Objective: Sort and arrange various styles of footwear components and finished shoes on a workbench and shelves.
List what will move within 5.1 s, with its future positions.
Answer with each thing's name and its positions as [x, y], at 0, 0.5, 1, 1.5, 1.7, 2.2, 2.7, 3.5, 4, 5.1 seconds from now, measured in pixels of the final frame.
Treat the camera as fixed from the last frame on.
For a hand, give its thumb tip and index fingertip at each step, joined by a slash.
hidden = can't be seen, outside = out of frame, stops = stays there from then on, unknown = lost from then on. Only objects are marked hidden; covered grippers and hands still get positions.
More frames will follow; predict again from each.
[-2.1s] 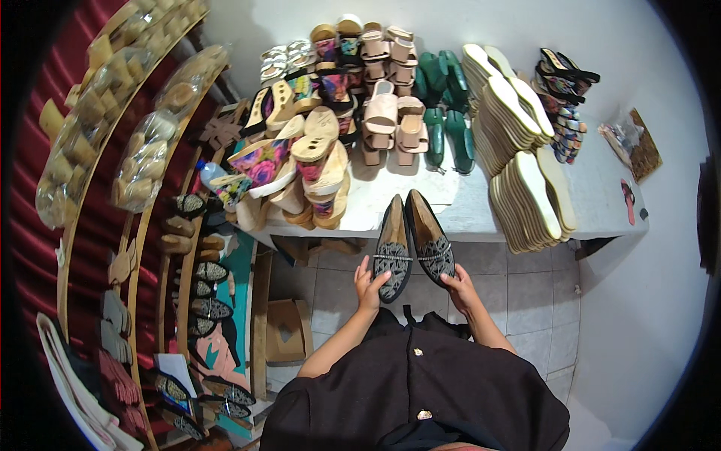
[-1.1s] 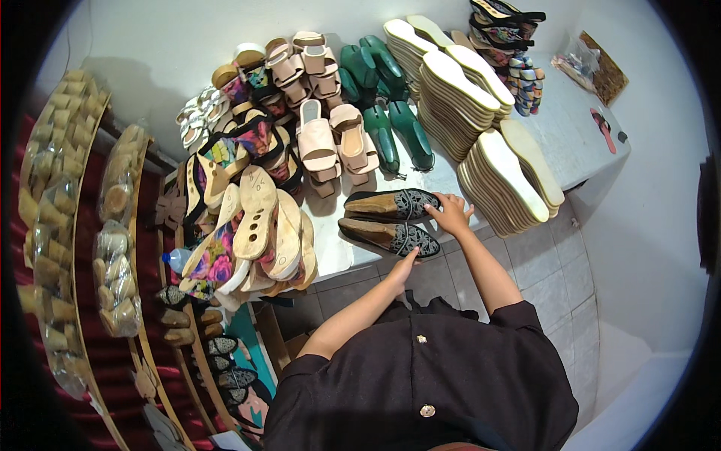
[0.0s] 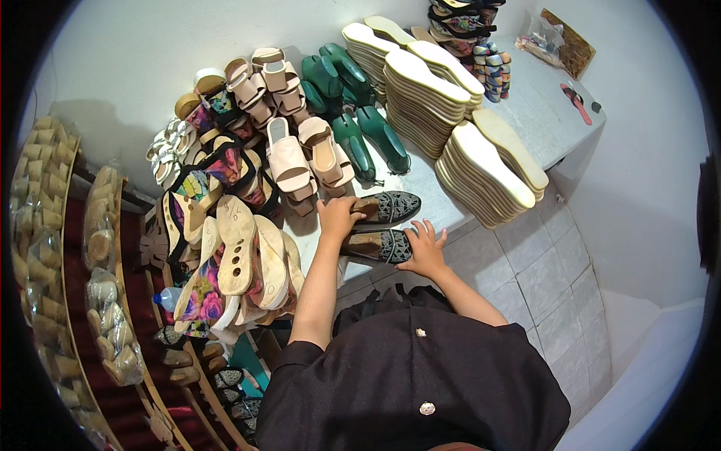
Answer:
black patterned loafer: [375, 246] [400, 234] [407, 228] [409, 228] [412, 222] [415, 231] [353, 240] [356, 235] [333, 247] [319, 251]
black patterned loafer: [380, 209] [373, 219] [370, 221] [376, 221] [379, 219] [385, 224] [389, 222] [388, 222] [386, 223] [348, 238]
left hand: [363, 217]/[357, 204] [371, 231]/[357, 231] [364, 246]/[353, 232] [376, 247]/[361, 230] [382, 247]/[366, 230] [383, 242]/[374, 232] [329, 256]/[341, 236] [371, 259]/[348, 244] [349, 268]/[325, 257] [334, 270]/[313, 260]
right hand: [399, 269]/[406, 232] [434, 220]/[414, 199] [401, 266]/[407, 223] [388, 244]/[423, 215] [396, 235]/[423, 206] [424, 243]/[424, 206] [354, 249]/[351, 223] [385, 245]/[397, 206] [386, 246]/[394, 209] [356, 261]/[352, 223]

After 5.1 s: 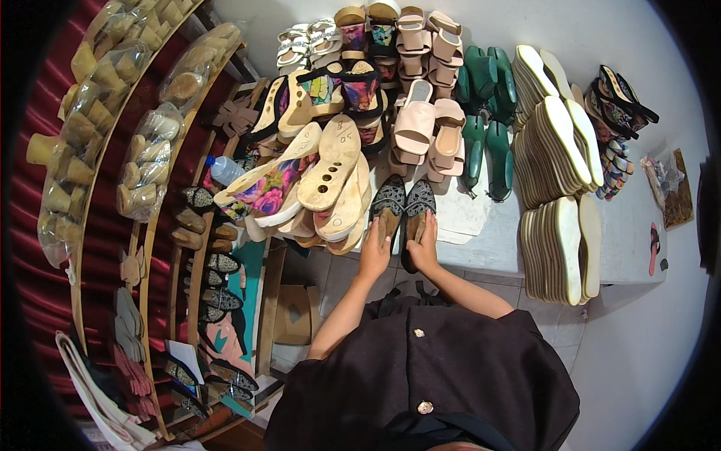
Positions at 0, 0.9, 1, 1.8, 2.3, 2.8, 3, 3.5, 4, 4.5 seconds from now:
black patterned loafer: [386, 214] [385, 214] [387, 213] [617, 238] [619, 248] [582, 231] [584, 229] [585, 237] [585, 237] hidden
black patterned loafer: [418, 221] [416, 216] [417, 214] [627, 259] [617, 257] [581, 235] [582, 233] [587, 234] [602, 243] [602, 243]
left hand: [388, 239]/[376, 219] [386, 249]/[370, 231] [384, 246]/[370, 231] [572, 279]/[572, 243] [600, 271]/[596, 254] [570, 257]/[564, 242] [571, 256]/[570, 239] [585, 300]/[597, 289] [575, 308]/[588, 311] [402, 325]/[397, 324]
right hand: [411, 244]/[429, 211] [401, 237]/[426, 216] [404, 234]/[426, 216] [615, 283]/[631, 269] [615, 268]/[624, 258] [580, 245]/[587, 232] [580, 242]/[588, 229] [582, 251]/[584, 237] [615, 252]/[620, 239] [528, 282]/[519, 290]

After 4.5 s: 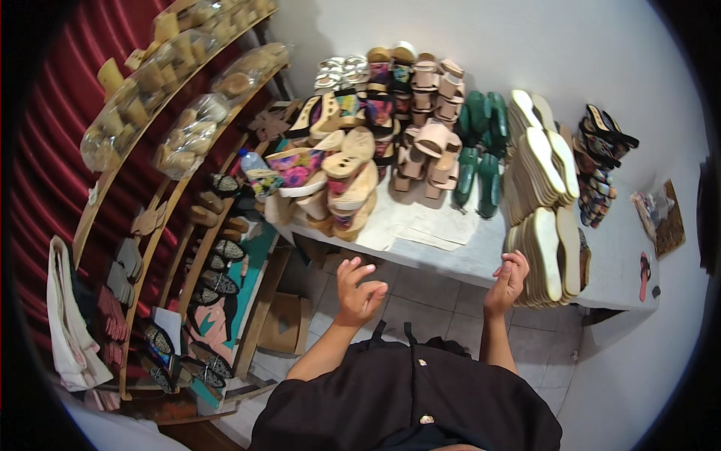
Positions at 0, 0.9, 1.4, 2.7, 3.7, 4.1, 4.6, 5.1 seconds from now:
black loafer with silver pattern: [217, 282] [217, 282] [217, 282] [226, 285] [231, 293] [241, 300] [229, 291] [358, 236]
black loafer with gold pattern: [226, 249] [226, 249] [226, 249] [235, 260] [250, 262] [259, 273] [268, 275] [414, 246]
left hand: [389, 289]/[384, 287] [253, 293]/[241, 288] [218, 291]/[206, 288] [246, 284]/[237, 303] [246, 295]/[243, 309] [265, 315]/[255, 316] [272, 318]/[240, 305] [373, 291]/[343, 253]
right hand: [504, 263]/[497, 274] [282, 265]/[278, 250] [239, 255]/[239, 244] [239, 272]/[254, 260] [266, 270]/[274, 268] [283, 279]/[288, 277] [309, 301]/[303, 292] [429, 302]/[429, 280]

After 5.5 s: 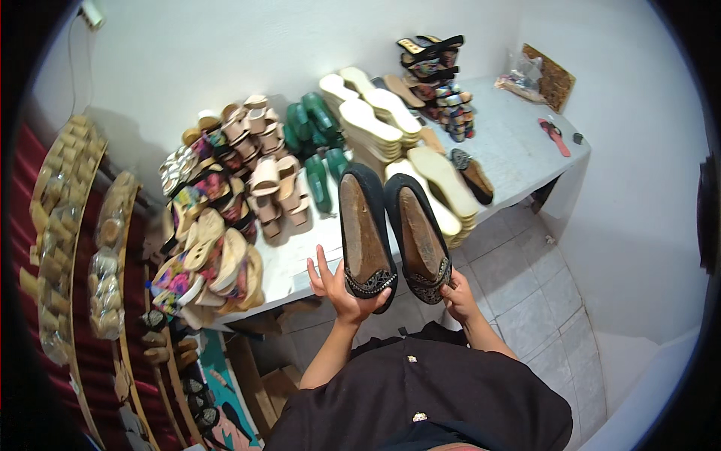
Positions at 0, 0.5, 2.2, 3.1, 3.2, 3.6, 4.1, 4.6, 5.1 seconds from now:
black loafer with silver pattern: [366, 237] [526, 185] [499, 171] [506, 165] [502, 164] [505, 166] [507, 164] [508, 161] [503, 165]
black loafer with gold pattern: [419, 238] [552, 196] [492, 157] [501, 145] [501, 146] [501, 146] [490, 154] [487, 157] [484, 163]
left hand: [390, 286]/[352, 259] [534, 224]/[515, 202] [519, 180]/[501, 190] [489, 153]/[484, 133] [488, 154]/[485, 138] [490, 154]/[486, 147] [498, 168]/[488, 168] [496, 172]/[482, 166] [495, 178]/[480, 168]
right hand: [442, 288]/[431, 266] [559, 234]/[555, 224] [513, 160]/[511, 157] [512, 158]/[509, 146] [511, 170]/[507, 154] [512, 173]/[507, 159] [514, 162]/[507, 159] [509, 171]/[510, 149] [503, 181]/[505, 154]

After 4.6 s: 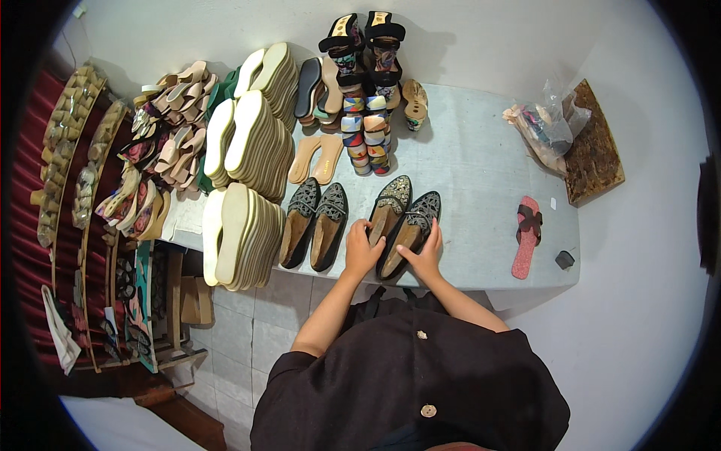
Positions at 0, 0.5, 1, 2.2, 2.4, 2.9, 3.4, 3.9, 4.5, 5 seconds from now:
black loafer with silver pattern: [410, 235] [409, 233] [392, 231] [394, 222] [395, 219] [393, 231] stops
black loafer with gold pattern: [386, 213] [383, 217] [361, 224] [362, 222] [362, 222] [359, 235] stops
left hand: [383, 239]/[370, 222] [384, 242]/[373, 220] [366, 251]/[353, 231] [372, 248]/[361, 228] [373, 250]/[363, 230] [305, 310]/[302, 316] [217, 336]/[201, 333] [158, 307]/[146, 306] [152, 328]/[145, 333] [147, 351]/[146, 355]
right hand: [401, 248]/[435, 220] [394, 251]/[428, 220] [382, 250]/[402, 219] [381, 252]/[382, 227] [382, 252]/[384, 226] [319, 299]/[323, 297] [223, 326]/[214, 315] [157, 291]/[151, 284] [144, 299]/[139, 293] [144, 331]/[144, 320]

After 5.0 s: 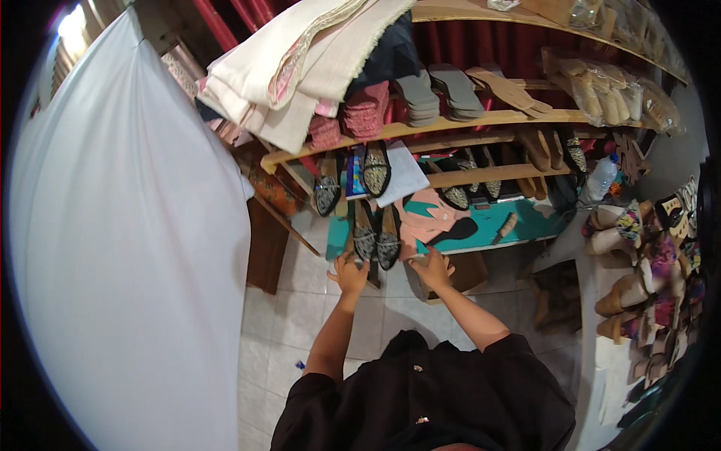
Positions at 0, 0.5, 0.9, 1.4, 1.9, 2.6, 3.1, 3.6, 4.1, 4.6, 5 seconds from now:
black loafer with grey embroidery: [363, 231] [365, 242] [364, 242] [384, 271] [482, 333] outside hidden hidden hidden hidden hidden
black loafer with grey embroidery: [388, 237] [383, 246] [382, 243] [409, 273] [500, 356] outside hidden hidden hidden hidden hidden
left hand: [367, 265]/[357, 260] [373, 231]/[358, 237] [367, 229]/[357, 233] [387, 268]/[365, 255] [485, 331]/[478, 303] outside unknown
right hand: [410, 267]/[425, 254] [376, 236]/[401, 226] [385, 231]/[402, 224] [410, 267]/[429, 260] [504, 349]/[523, 351] outside unknown

